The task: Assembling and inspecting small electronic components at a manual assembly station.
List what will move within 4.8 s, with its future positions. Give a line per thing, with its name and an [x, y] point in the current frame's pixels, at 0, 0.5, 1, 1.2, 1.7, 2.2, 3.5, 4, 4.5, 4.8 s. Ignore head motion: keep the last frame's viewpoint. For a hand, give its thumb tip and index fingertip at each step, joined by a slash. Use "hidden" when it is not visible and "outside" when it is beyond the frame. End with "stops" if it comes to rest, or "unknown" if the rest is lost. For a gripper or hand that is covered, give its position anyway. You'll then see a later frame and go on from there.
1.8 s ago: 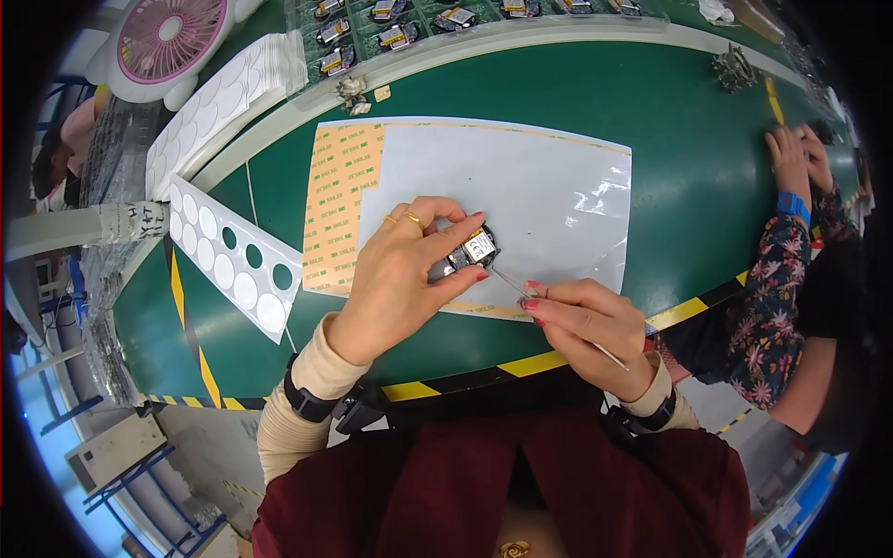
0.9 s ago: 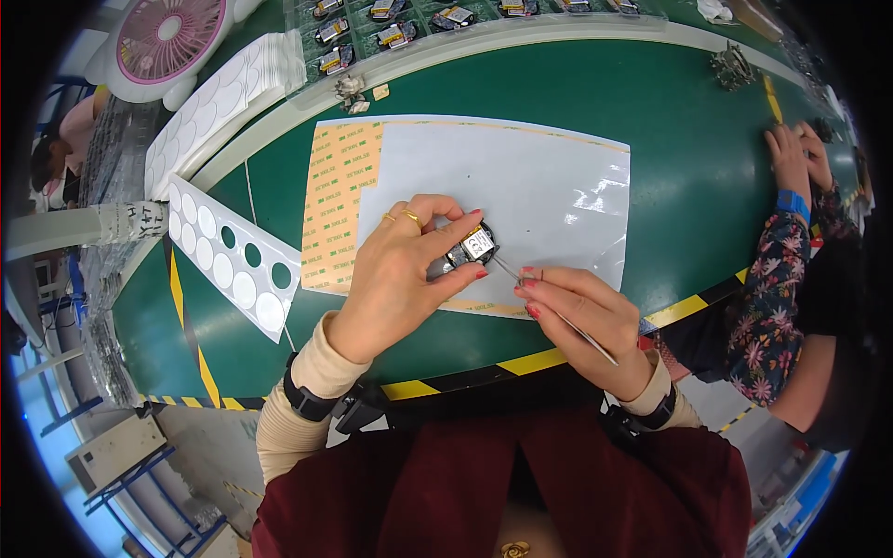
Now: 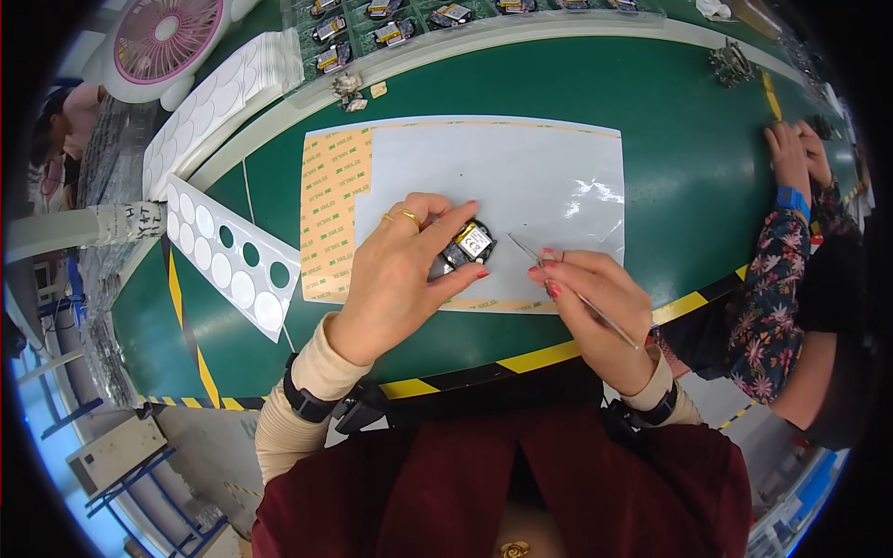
round black electronic module with battery: [467, 244] [399, 203] [397, 217] [400, 214] [399, 209] [413, 244] [395, 200] [402, 200] [407, 205] [408, 206]
metal tweezers: [575, 293] [512, 171] [471, 206] [480, 207] [496, 216] [535, 280] [555, 135] [505, 213] [498, 245] [499, 248]
left hand: [466, 270]/[474, 214] [424, 216]/[413, 177] [423, 226]/[397, 173] [423, 227]/[404, 173] [411, 216]/[405, 167] [421, 251]/[435, 197] [411, 199]/[396, 174] [416, 196]/[402, 182] [420, 199]/[405, 185] [421, 201]/[407, 187]
right hand: [556, 288]/[546, 267] [486, 186]/[465, 179] [443, 209]/[453, 206] [444, 211]/[465, 205] [448, 214]/[445, 193] [455, 268]/[449, 243] [571, 83]/[526, 115] [479, 216]/[458, 196] [477, 238]/[453, 227] [477, 235]/[452, 230]

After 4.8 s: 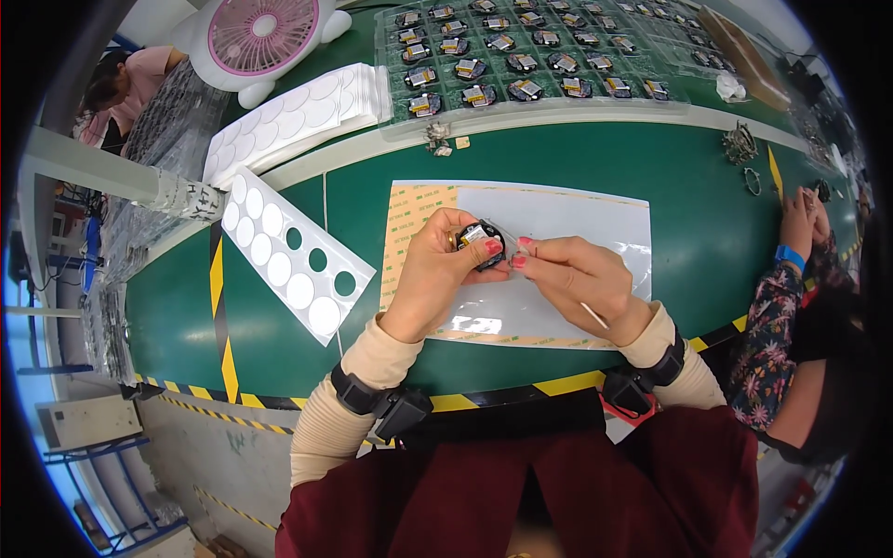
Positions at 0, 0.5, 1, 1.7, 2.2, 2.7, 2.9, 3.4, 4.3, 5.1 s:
round black electronic module with battery: [480, 241] [492, 217] [719, 182] [736, 196] stops
metal tweezers: [555, 280] [646, 236] [709, 344] [700, 344] [740, 297] [629, 179] [605, 182] [595, 211] [594, 202] [561, 197]
left hand: [490, 239]/[480, 226] [503, 221]/[502, 200] [718, 185]/[720, 173] [725, 202]/[738, 193] [669, 183]/[686, 174] [556, 152]/[565, 105] [502, 146]/[515, 113] [485, 164]/[499, 155] [478, 171]/[498, 152] [469, 171]/[483, 158]
right hand: [537, 271]/[525, 260] [629, 234]/[628, 202] [702, 335]/[706, 320] [689, 336]/[702, 322] [738, 282]/[727, 232] [629, 130]/[563, 97] [601, 135]/[541, 93] [563, 189]/[531, 183] [584, 160]/[561, 172] [544, 160]/[521, 175]

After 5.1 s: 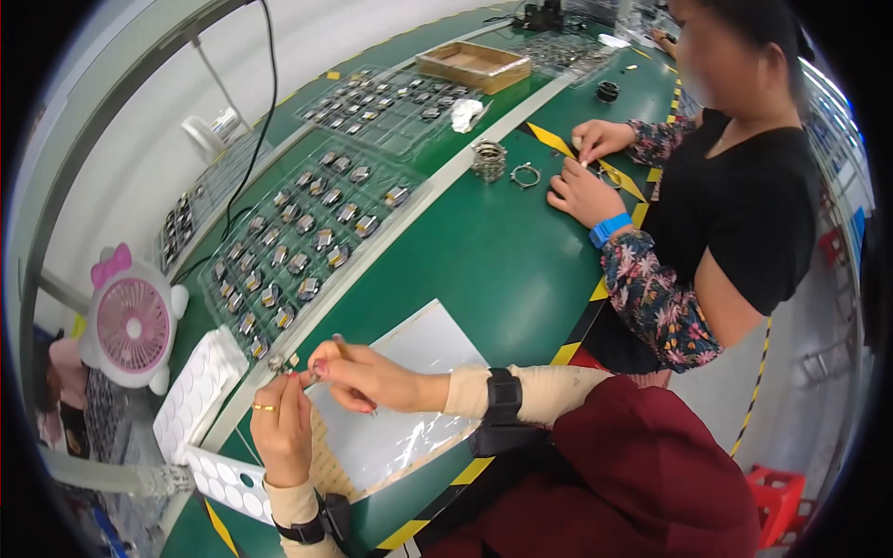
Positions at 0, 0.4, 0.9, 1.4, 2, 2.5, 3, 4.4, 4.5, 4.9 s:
metal tweezers: [352, 371] [356, 366] [357, 371] [370, 370] [369, 384] [357, 400] [365, 399] [367, 375] [366, 377] [365, 368]
left hand: [296, 390]/[295, 379] [294, 387]/[294, 375] [295, 387]/[296, 374] [279, 383]/[273, 370] [298, 391]/[288, 371] [288, 388]/[287, 375] [296, 401]/[287, 397] [322, 391]/[316, 376] [317, 390]/[313, 376] [304, 392]/[306, 382]
right hand: [319, 361]/[319, 376] [320, 352]/[321, 371] [322, 356]/[321, 373] [336, 351]/[315, 368] [338, 354]/[301, 373] [335, 393]/[302, 379] [341, 419]/[304, 387] [337, 378]/[361, 397] [334, 380]/[360, 399] [329, 374]/[358, 402]

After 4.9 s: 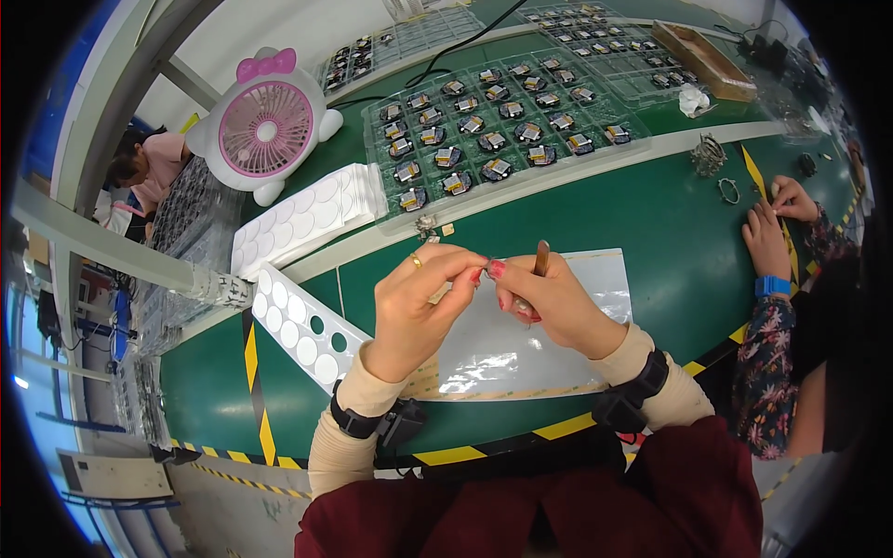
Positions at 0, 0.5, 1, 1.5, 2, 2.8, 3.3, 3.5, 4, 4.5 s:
metal tweezers: [539, 276] [543, 276] [545, 278] [546, 278] [544, 284] [548, 268] [557, 261] [567, 258] [537, 271] hidden
left hand: [462, 267]/[472, 258] [444, 247]/[449, 228] [460, 261]/[470, 245] [440, 254]/[444, 232] [453, 262]/[460, 248] [438, 239]/[445, 232] [483, 266]/[501, 269] [474, 256]/[498, 260] [453, 235]/[494, 243] [474, 251]/[506, 262]
right hand: [498, 262]/[510, 305] [543, 209]/[479, 240] [544, 225]/[482, 234] [557, 217]/[486, 224] [552, 224]/[482, 229] [569, 199]/[500, 199] [503, 266]/[496, 252] [521, 251]/[515, 246] [512, 261]/[502, 249] [513, 246]/[506, 244]

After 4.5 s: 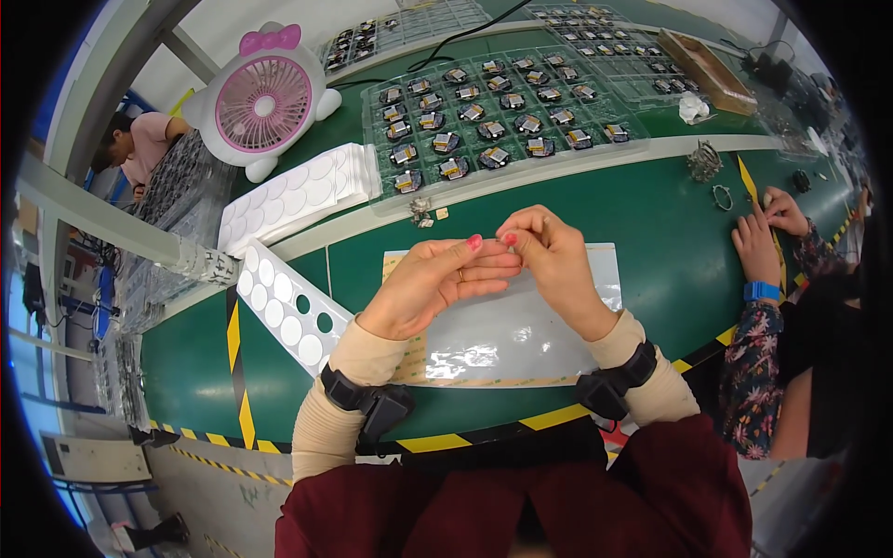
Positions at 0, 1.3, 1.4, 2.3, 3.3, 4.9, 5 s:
metal tweezers: hidden [525, 277] [528, 274] [536, 256] [648, 119] [562, 113] [559, 120]
round black electronic module with battery: [562, 116] [562, 116] [562, 116] [562, 116] [562, 116] [516, 128] [509, 134]
left hand: [472, 233]/[501, 248] [495, 290]/[504, 289] [490, 284]/[498, 281] [400, 204]/[400, 206] [391, 225]/[402, 218] [457, 190]/[451, 141] [481, 190]/[473, 141]
right hand: [510, 232]/[502, 230] [488, 300]/[487, 268] [491, 296]/[490, 263] [493, 246]/[492, 243] [629, 127]/[626, 132] [534, 124]/[535, 117] [519, 136]/[518, 127]

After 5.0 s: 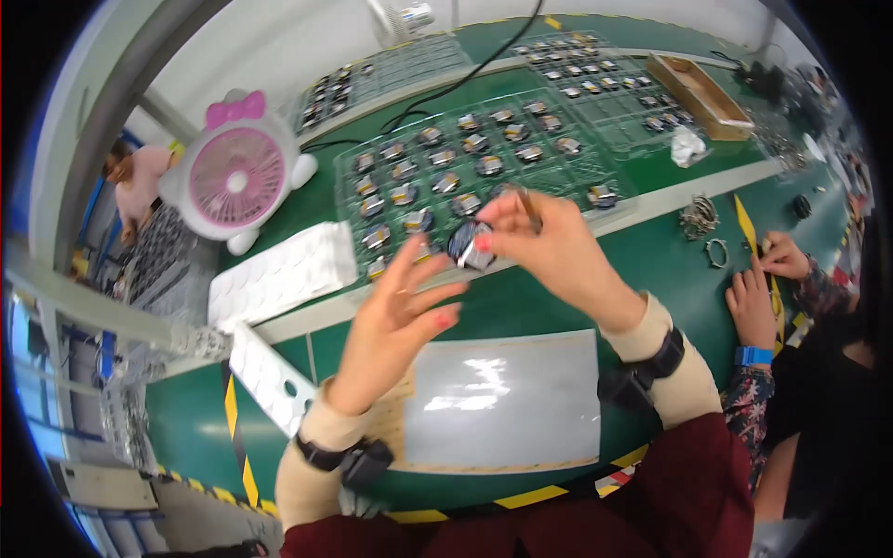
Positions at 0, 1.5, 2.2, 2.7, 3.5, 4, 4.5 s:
metal tweezers: [532, 213] [479, 312] [492, 299] [512, 300] [501, 266] [607, 130] [573, 131]
round black electronic module with battery: [472, 246] [424, 330] [422, 329] [412, 317] [446, 303] [578, 158] [545, 178]
left hand: [444, 306]/[435, 247] [426, 326]/[413, 320] [415, 318]/[413, 311] [404, 305]/[407, 296] [434, 305]/[433, 286] [525, 389]/[531, 376] [519, 399]/[526, 387]
right hand: [486, 238]/[485, 223] [459, 315]/[459, 310] [465, 299]/[467, 302] [473, 256]/[467, 277] [461, 287]/[450, 245] [590, 148]/[590, 127] [566, 139]/[567, 136]

